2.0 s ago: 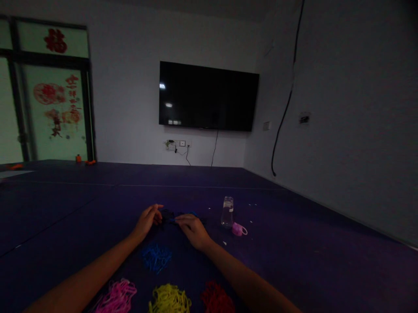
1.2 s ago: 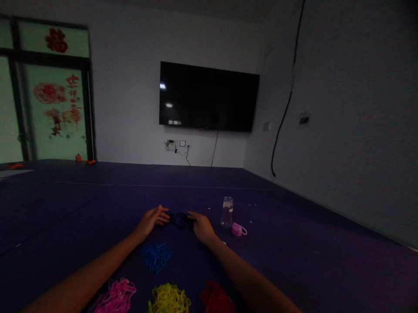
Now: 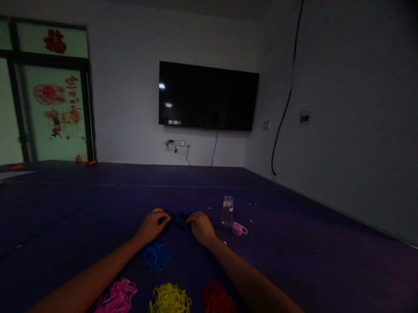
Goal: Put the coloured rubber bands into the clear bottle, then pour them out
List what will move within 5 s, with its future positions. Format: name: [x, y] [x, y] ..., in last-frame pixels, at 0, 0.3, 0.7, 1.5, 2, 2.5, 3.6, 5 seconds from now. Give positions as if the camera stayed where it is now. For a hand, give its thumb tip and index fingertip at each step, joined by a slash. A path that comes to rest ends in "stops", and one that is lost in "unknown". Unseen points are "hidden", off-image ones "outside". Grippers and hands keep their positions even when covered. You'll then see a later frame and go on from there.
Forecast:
right hand: [194, 225]/[183, 224] [193, 227]/[183, 226] [192, 223]/[178, 221] [188, 232]/[178, 232] [177, 235]/[164, 238] [202, 218]/[195, 216] [196, 222]/[186, 220] [191, 219]/[185, 219]

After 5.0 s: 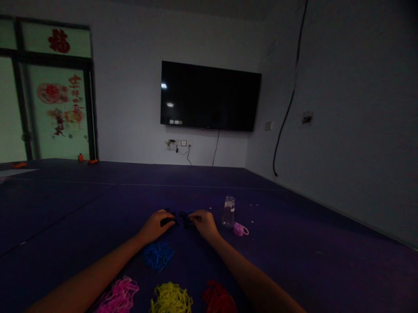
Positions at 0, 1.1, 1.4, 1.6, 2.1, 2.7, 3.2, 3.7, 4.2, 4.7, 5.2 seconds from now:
left hand: [174, 222]/[176, 221] [157, 247]/[155, 246] [171, 213]/[169, 220] [167, 216]/[170, 218] [172, 223]/[178, 218] [172, 227]/[180, 222] [172, 226]/[180, 222] [173, 220]/[175, 221] [169, 227]/[165, 234] [169, 218]/[163, 228] [168, 218]/[164, 227]
right hand: [192, 218]/[187, 218] [198, 220]/[190, 215] [192, 226]/[185, 214] [189, 227]/[180, 218] [187, 224]/[183, 213] [185, 225]/[181, 223] [186, 222]/[184, 228] [177, 235]/[172, 227] [180, 226]/[179, 227] [195, 212]/[194, 219] [192, 217]/[189, 221]

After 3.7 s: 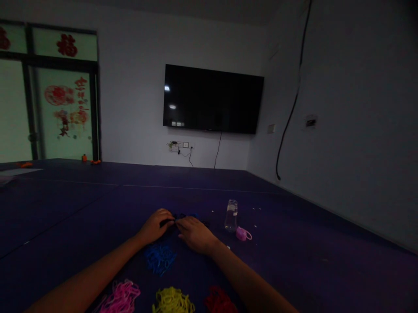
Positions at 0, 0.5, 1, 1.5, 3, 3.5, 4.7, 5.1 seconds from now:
left hand: [174, 222]/[176, 223] [170, 229]/[166, 237] [170, 220]/[164, 231] [169, 220]/[165, 230] [170, 223]/[166, 231] [170, 222]/[165, 232] [169, 222]/[165, 231] [167, 216]/[164, 227]
right hand: [178, 238]/[173, 229] [182, 229]/[180, 230] [197, 214]/[196, 222] [193, 219]/[191, 223] [193, 218]/[190, 217] [193, 216]/[189, 216] [188, 218]/[183, 222] [169, 237]/[164, 248]

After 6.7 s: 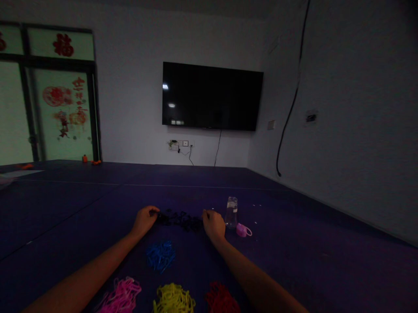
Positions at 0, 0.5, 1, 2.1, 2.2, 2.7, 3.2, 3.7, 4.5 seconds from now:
left hand: [156, 213]/[160, 212] [160, 215]/[163, 216] [161, 216]/[163, 215] [159, 212]/[162, 212] [159, 212]/[162, 211] [158, 214]/[163, 213] [160, 221]/[165, 217] [164, 216]/[162, 213] [218, 286]/[219, 277]

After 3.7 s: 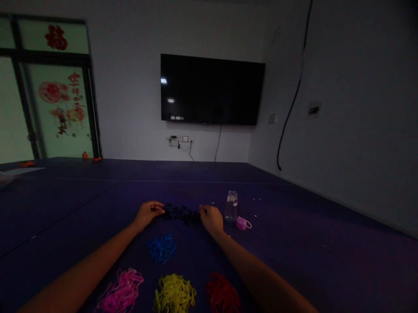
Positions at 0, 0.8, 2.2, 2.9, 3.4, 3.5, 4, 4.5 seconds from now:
left hand: [164, 211]/[163, 208] [218, 277]/[219, 268] [160, 207]/[162, 207] [167, 210]/[170, 210] [163, 205]/[165, 206] [163, 203]/[166, 205] [163, 204]/[166, 204] [170, 210]/[168, 204]
right hand: [201, 208]/[200, 215] [200, 207]/[200, 214] [204, 205]/[201, 212] [203, 205]/[196, 202] [204, 212]/[200, 212] [203, 215]/[201, 217] [202, 218]/[198, 221] [172, 229]/[170, 231]

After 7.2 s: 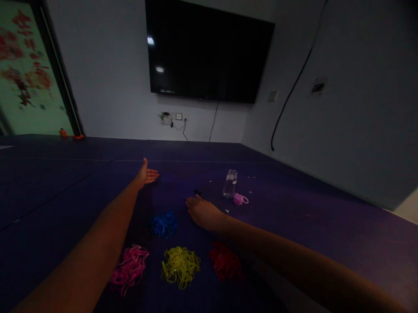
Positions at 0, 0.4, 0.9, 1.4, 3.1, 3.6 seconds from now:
pile of black rubber bands: [198, 197] [203, 208] [202, 211] [203, 220] [202, 217] [202, 217]
left hand: [145, 158]/[160, 172] [148, 151]/[164, 165] [145, 155]/[159, 173] [146, 156]/[158, 174] unknown
right hand: [187, 210]/[183, 205] [191, 188]/[188, 192] [196, 199]/[187, 199] [201, 213]/[189, 211] [185, 163]/[173, 160] [187, 166]/[176, 163]

